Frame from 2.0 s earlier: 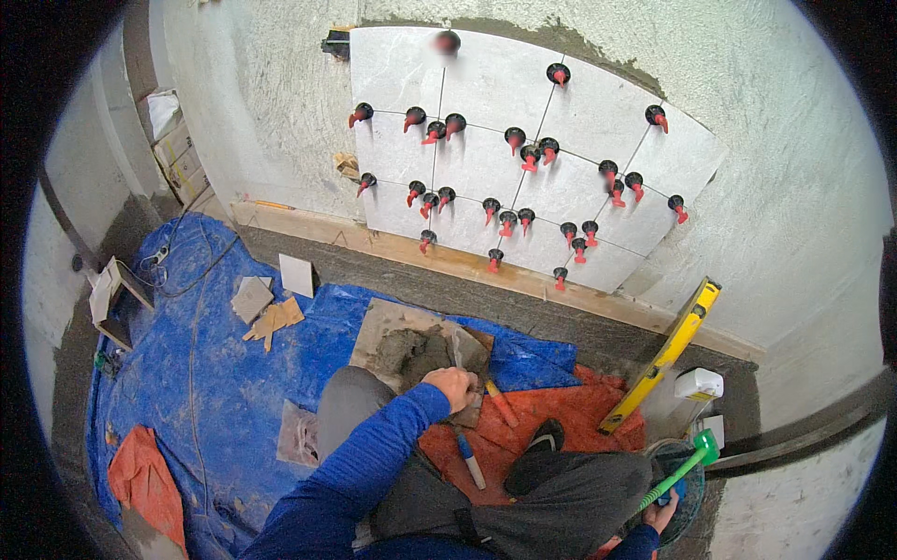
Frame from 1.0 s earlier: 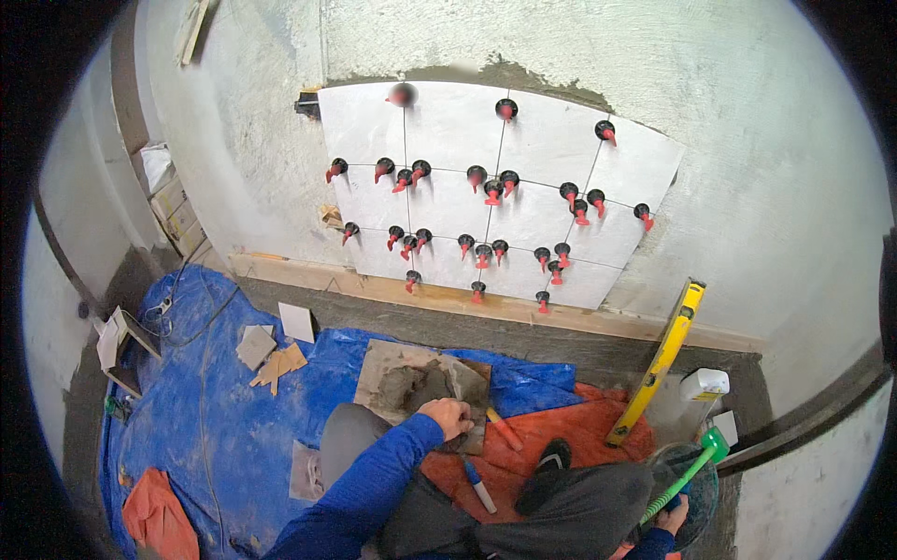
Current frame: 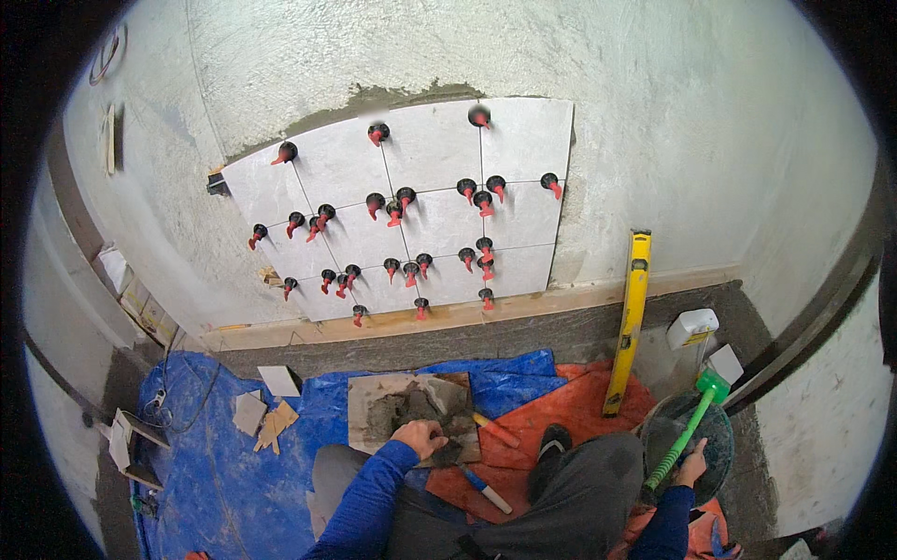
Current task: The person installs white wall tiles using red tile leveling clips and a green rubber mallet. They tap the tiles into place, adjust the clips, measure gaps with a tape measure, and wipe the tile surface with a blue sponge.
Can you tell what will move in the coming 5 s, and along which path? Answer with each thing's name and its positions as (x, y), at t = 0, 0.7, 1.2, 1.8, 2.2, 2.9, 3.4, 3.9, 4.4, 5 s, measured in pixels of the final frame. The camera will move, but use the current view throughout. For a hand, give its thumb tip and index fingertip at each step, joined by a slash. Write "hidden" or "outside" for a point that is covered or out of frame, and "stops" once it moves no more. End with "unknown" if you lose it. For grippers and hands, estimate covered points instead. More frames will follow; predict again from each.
blue sponge: (711, 448) (740, 433) (482, 169) (443, 157) (439, 154) (440, 158) (456, 148) (468, 174) (519, 107) (518, 159)
left hand: (447, 440)/(437, 435) (451, 396)/(443, 392) (455, 402)/(449, 397) (456, 396)/(449, 393) (452, 393)/(445, 392) (451, 392)/(444, 390) (443, 390)/(436, 389) (448, 393)/(441, 391) stops
right hand: (702, 440)/(690, 450) (748, 417)/(745, 420) (422, 196)/(416, 170) (404, 189)/(406, 188) (397, 190)/(397, 185) (398, 187)/(398, 186) (399, 185)/(381, 176) (408, 198)/(416, 165) (450, 131)/(460, 112) (446, 169)/(476, 147)

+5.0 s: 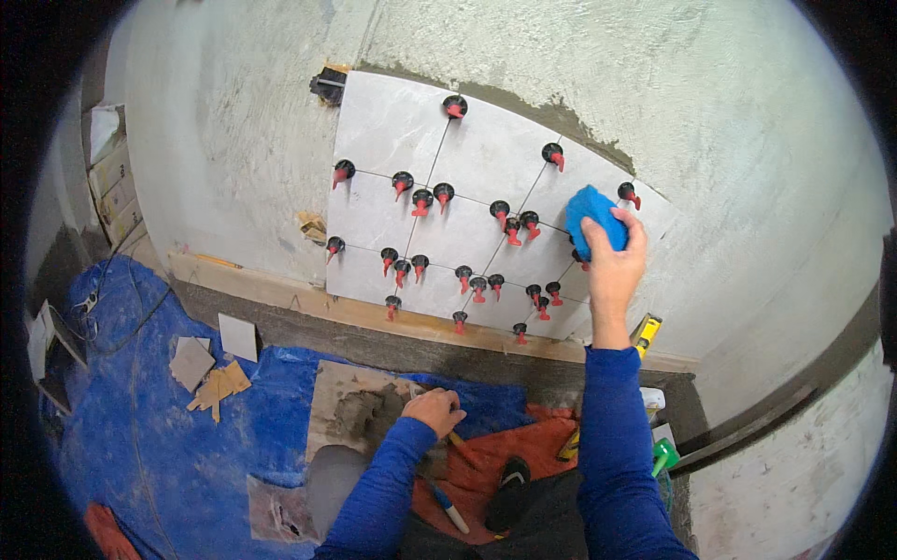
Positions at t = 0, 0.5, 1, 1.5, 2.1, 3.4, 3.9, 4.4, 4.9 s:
blue sponge: (594, 221) (604, 253) (504, 385) (666, 523) (604, 521) hidden hidden hidden hidden
thin yellow utility knife: hidden hidden hidden hidden (537, 538) (510, 300) (499, 287) (484, 282) (484, 282)
left hand: (462, 414)/(452, 408) (452, 413)/(442, 407) (475, 414)/(479, 418) (453, 420)/(443, 421) (398, 415)/(392, 420) (469, 367)/(466, 378) (467, 355)/(468, 366) stops
right hand: (587, 220)/(611, 212) (616, 260)/(625, 240) (555, 375)/(541, 371) (698, 511)/(692, 511) (513, 554)/(515, 545) (519, 306)/(522, 300) (503, 293)/(503, 283) (491, 288)/(490, 278) (493, 291)/(493, 282)

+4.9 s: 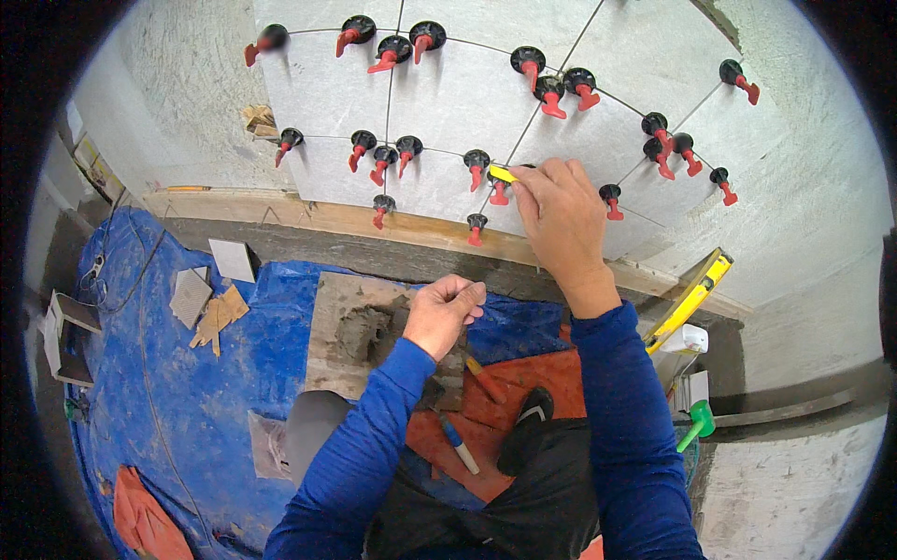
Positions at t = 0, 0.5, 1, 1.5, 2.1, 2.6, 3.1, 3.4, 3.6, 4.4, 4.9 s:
thin yellow utility knife: (506, 176) (508, 174) (514, 177) (515, 165) (521, 154) (516, 156) (541, 156) (532, 156) (539, 157) (558, 172) (556, 171)
right hand: (520, 189)/(521, 176) (519, 188)/(523, 171) (524, 190)/(530, 172) (534, 176)/(538, 170) (526, 160)/(535, 155) (513, 162)/(520, 155) (535, 162)/(547, 162) (530, 164)/(541, 163) (534, 167)/(540, 165) stops

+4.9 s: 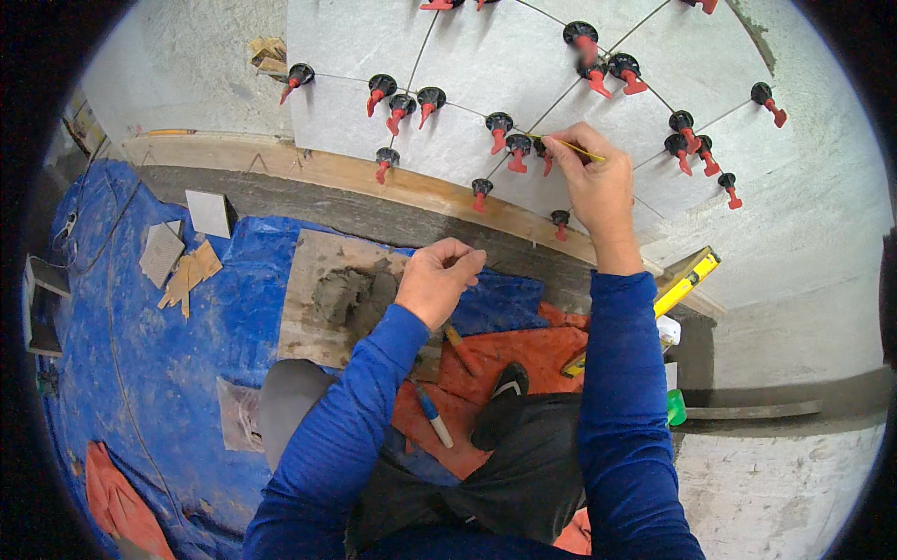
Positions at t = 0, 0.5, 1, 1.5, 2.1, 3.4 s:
thin yellow utility knife: (576, 148) (579, 145) (577, 140) (568, 147) (565, 146) (558, 135)

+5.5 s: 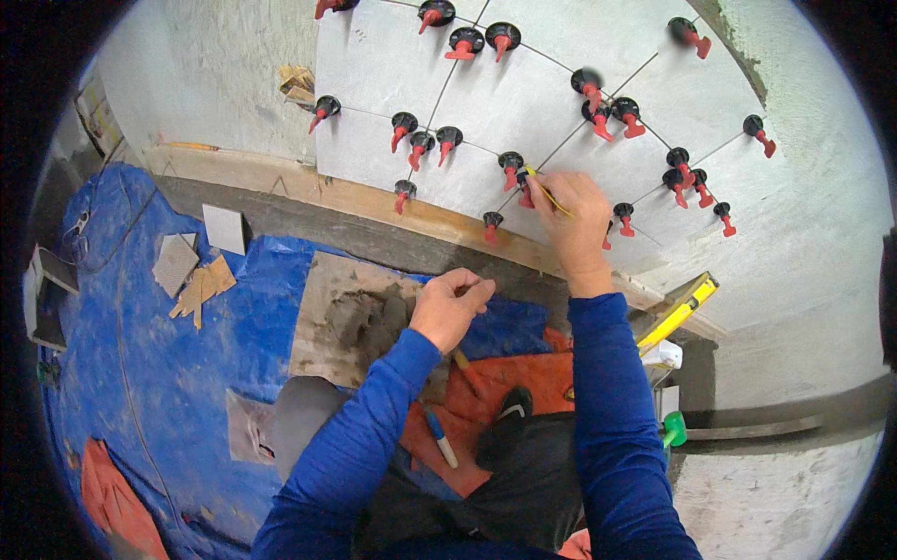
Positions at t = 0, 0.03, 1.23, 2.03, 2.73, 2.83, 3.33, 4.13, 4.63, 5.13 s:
thin yellow utility knife: (549, 195) (550, 193) (486, 316) hidden hidden hidden (517, 159) (452, 160) (470, 156) (466, 151)
left hand: (489, 283)/(484, 294) (489, 284)/(484, 295) (470, 267)/(478, 277) (510, 172)/(504, 168) (508, 174)/(507, 170) (508, 166)/(507, 162) (510, 161)/(503, 156) (455, 165)/(443, 160) (463, 164)/(463, 156) (459, 160)/(460, 153)
right hand: (533, 183)/(542, 184) (533, 183)/(542, 184) (513, 346)/(509, 306) (540, 367)/(542, 343) (528, 373)/(528, 347) (534, 373)/(531, 349) (527, 382)/(526, 355) (527, 389)/(525, 360) stops

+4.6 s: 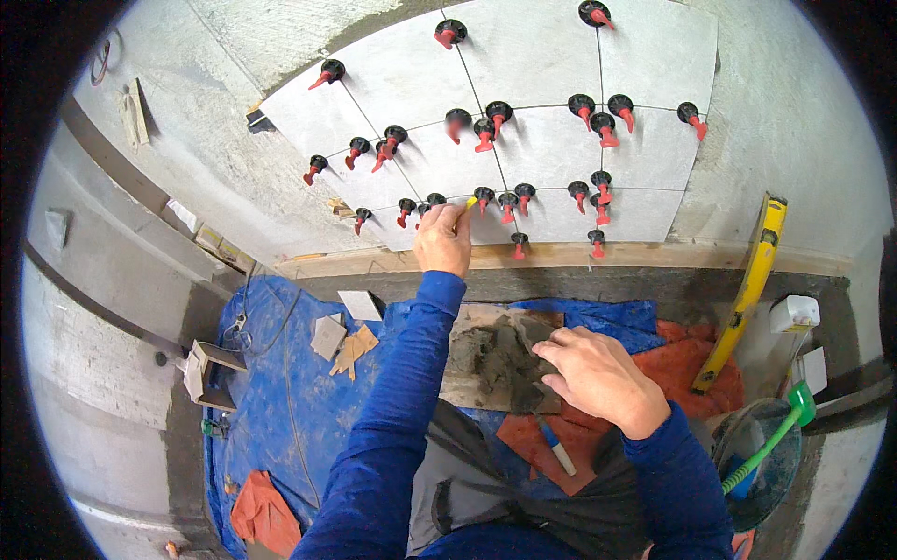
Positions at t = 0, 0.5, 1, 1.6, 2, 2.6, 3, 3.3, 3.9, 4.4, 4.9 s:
thin yellow utility knife: (468, 206) (465, 203) (467, 211) (466, 204) (466, 202) (462, 208) (459, 213) (465, 207) (478, 216) (515, 206) (555, 196)
left hand: (465, 214)/(463, 208) (463, 212)/(461, 207) (461, 219)/(460, 216) (463, 212)/(461, 208) (463, 212)/(461, 206) (441, 214)/(438, 216) (458, 222)/(458, 220) (465, 211)/(468, 213) (467, 215)/(467, 220) (500, 198)/(495, 199) (546, 211)/(546, 203)

